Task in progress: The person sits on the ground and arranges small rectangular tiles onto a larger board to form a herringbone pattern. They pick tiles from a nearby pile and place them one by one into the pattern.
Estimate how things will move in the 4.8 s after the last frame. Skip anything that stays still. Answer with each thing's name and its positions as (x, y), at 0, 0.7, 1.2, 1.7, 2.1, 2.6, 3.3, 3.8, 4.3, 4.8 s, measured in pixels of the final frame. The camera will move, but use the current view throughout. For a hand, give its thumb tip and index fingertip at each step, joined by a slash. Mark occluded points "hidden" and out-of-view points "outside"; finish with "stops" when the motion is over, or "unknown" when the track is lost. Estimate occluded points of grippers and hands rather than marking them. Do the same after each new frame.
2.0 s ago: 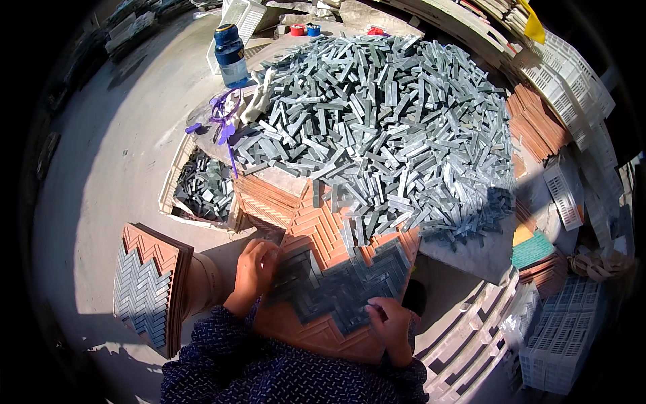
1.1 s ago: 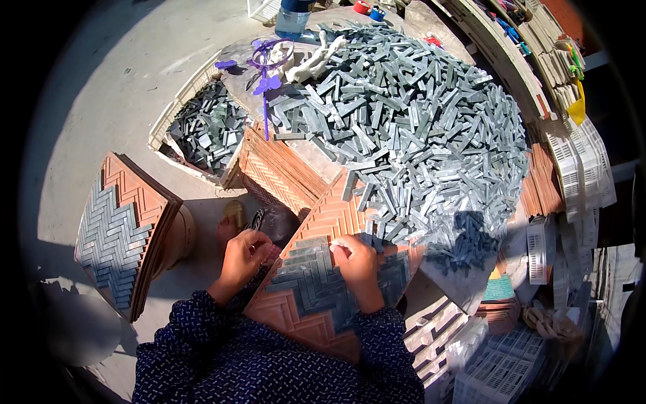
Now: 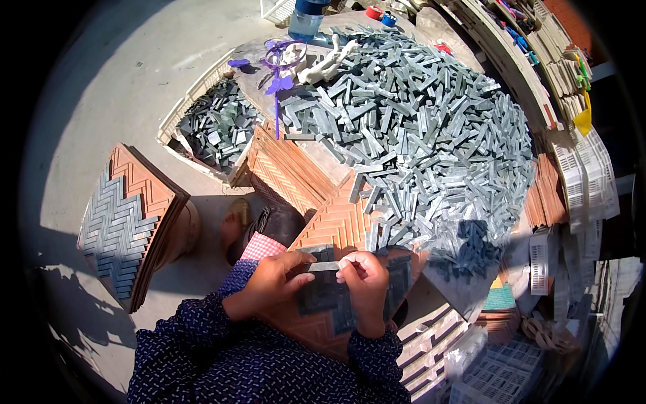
small grey rectangular tile: (324, 267) (309, 242) (308, 238) (304, 233) hidden hidden hidden hidden hidden hidden
small grey rectangular tile: (372, 238) (372, 238) (372, 238) (367, 235) (360, 247) (312, 235) (308, 240) (315, 240) hidden hidden
small grey rectangular tile: (385, 235) (385, 235) (385, 235) (385, 235) (385, 235) (385, 235) (385, 235) (368, 241) (334, 248) (336, 249)
left hand: (311, 276)/(311, 266) (296, 253)/(300, 242) (295, 244)/(299, 237) (293, 238)/(295, 228) (208, 142)/(202, 132) (294, 246)/(299, 234) (296, 245)/(301, 239) (291, 250)/(302, 239) (293, 253)/(304, 238) (317, 226)/(320, 220)
right hand: (342, 261)/(343, 260) (348, 270)/(352, 262) (355, 287)/(357, 281) (365, 246)/(375, 239) (359, 262)/(362, 254) (326, 244)/(324, 235) (345, 237)/(346, 232) (362, 248)/(374, 248) (336, 246)/(340, 243) (334, 249)/(341, 249)

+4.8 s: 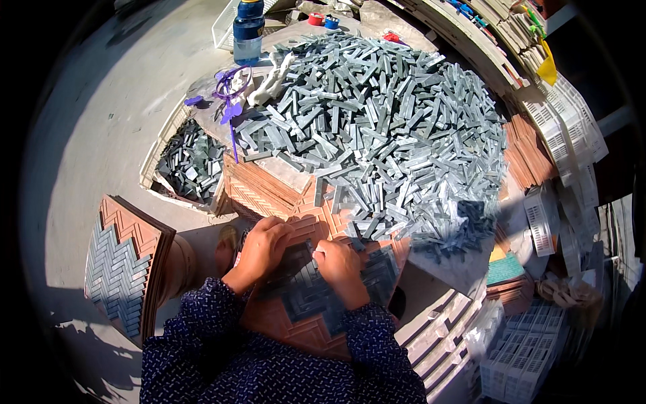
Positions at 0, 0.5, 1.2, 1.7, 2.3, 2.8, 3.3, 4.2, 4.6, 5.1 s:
small grey rectangular tile: (319, 192) (312, 195) (297, 235) (305, 241) (305, 239) hidden hidden hidden hidden hidden
left hand: (291, 237)/(292, 230) (302, 205)/(298, 193) (285, 243)/(289, 235) (302, 236)/(308, 229) (300, 242)/(305, 229) (294, 259)/(305, 239) (296, 259)/(306, 239) (281, 253)/(285, 243) (281, 252)/(286, 243) (291, 254)/(294, 248)
right hand: (314, 255)/(321, 254) (335, 298)/(338, 292) (343, 307)/(347, 300) (340, 309)/(344, 301) (339, 310)/(343, 300) (334, 311)/(338, 301) (331, 312)/(334, 304) (313, 244)/(311, 238) (323, 245)/(323, 239) (349, 246)/(355, 239)

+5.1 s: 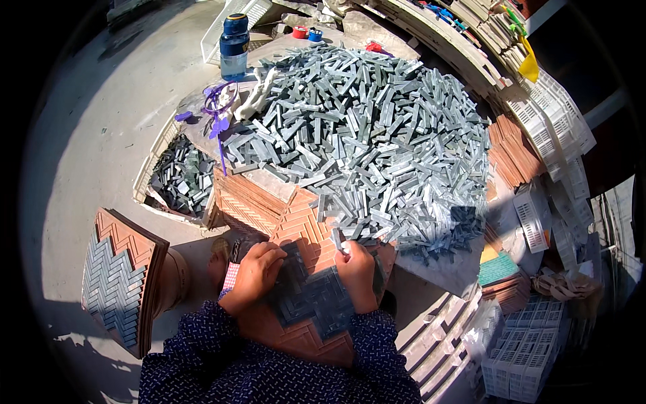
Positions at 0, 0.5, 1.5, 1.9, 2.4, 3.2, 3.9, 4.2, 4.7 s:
small grey rectangular tile: (336, 238) (304, 249) hidden hidden hidden hidden hidden hidden hidden
small grey rectangular tile: hidden (340, 246) (340, 246) (341, 248) (321, 256) (317, 263) hidden hidden hidden
small grey rectangular tile: hidden hidden (354, 235) (354, 235) (354, 235) (354, 235) (353, 231) (332, 246) (327, 256)
left hand: (280, 261)/(283, 255) (272, 265)/(276, 260) (301, 253)/(301, 239) (332, 254)/(336, 241) (308, 267)/(311, 260) (307, 266)/(314, 259) (349, 235)/(344, 226) (320, 254)/(318, 243) (314, 262)/(316, 249)
right hand: (337, 252)/(343, 245) (304, 259)/(311, 255) (357, 310)/(360, 304) (362, 311)/(364, 305) (360, 314)/(363, 308) (361, 315)/(364, 309) (353, 299)/(356, 293) (359, 311)/(362, 305) (356, 306)/(360, 299)

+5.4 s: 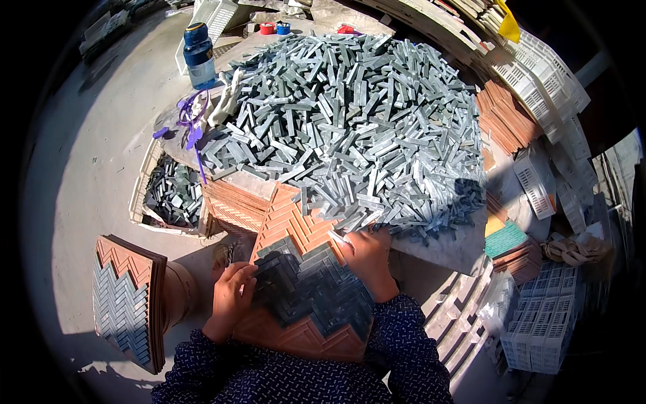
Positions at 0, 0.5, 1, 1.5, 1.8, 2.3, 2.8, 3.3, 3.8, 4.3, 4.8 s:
small grey rectangular tile: hidden hidden hidden (358, 223) (352, 232) (316, 238) (300, 236) (295, 232) hidden hidden hidden
small grey rectangular tile: (304, 200) (304, 200) (304, 200) (304, 200) (304, 200) (304, 200) (304, 200) (304, 200) (304, 200) (297, 196) (274, 236)
left hand: (253, 279)/(256, 269) (253, 282)/(254, 272) (246, 281)/(249, 273) (247, 277)/(250, 272) (249, 278)/(251, 272) (250, 281)/(251, 275) (256, 283)/(257, 276) (258, 283)/(259, 276) (296, 213)/(289, 211) (300, 197)/(296, 197) (264, 240)/(263, 236)
right hand: (345, 244)/(347, 241) (329, 243)/(330, 234) (352, 231)/(352, 224) (354, 226)/(364, 217) (364, 237)/(366, 227) (331, 236)/(327, 231) (310, 238)/(310, 236) (299, 235)/(292, 218) (311, 272)/(309, 252) (333, 306)/(333, 294) (343, 310)/(344, 298)

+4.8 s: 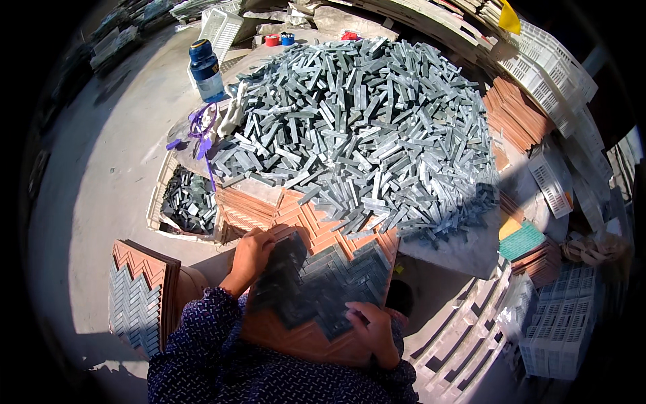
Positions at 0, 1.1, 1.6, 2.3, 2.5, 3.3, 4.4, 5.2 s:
small grey rectangular tile: (309, 196) (302, 193) (276, 234) (282, 234) (281, 233) hidden hidden hidden
small grey rectangular tile: hidden hidden hidden hidden hidden (318, 191) (285, 222) hidden
left hand: (273, 245)/(272, 241) (303, 204)/(299, 195) (271, 244)/(268, 235) (275, 241)/(272, 236) (274, 242)/(270, 237) (316, 200)/(318, 193) (277, 229)/(278, 223) (293, 215)/(294, 204)

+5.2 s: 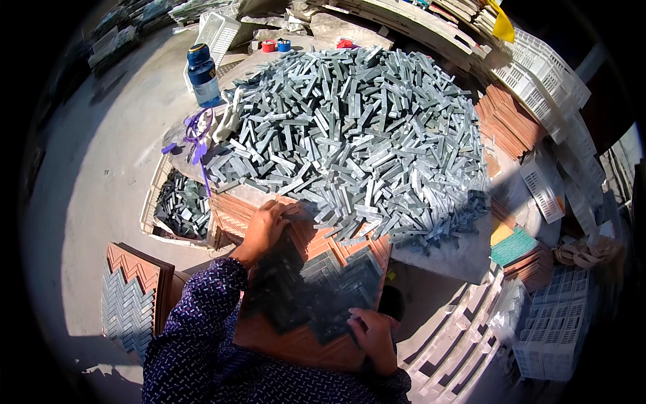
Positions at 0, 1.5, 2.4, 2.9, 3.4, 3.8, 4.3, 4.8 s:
small grey rectangular tile: (290, 210) (279, 230) stops
small grey rectangular tile: hidden hidden hidden (322, 232) (322, 215) (308, 245) (303, 238) (301, 239)
left hand: (287, 221)/(289, 210) (274, 236)/(272, 228) (278, 228)/(280, 221) (286, 279)/(278, 242) (290, 280)/(280, 243) unknown
right hand: (350, 322)/(352, 310) (343, 322)/(344, 310) (338, 322)/(339, 310) (320, 243)/(319, 229) (325, 220)/(322, 211) (300, 232)/(307, 231) (295, 237)/(304, 230) (306, 247)/(311, 243)

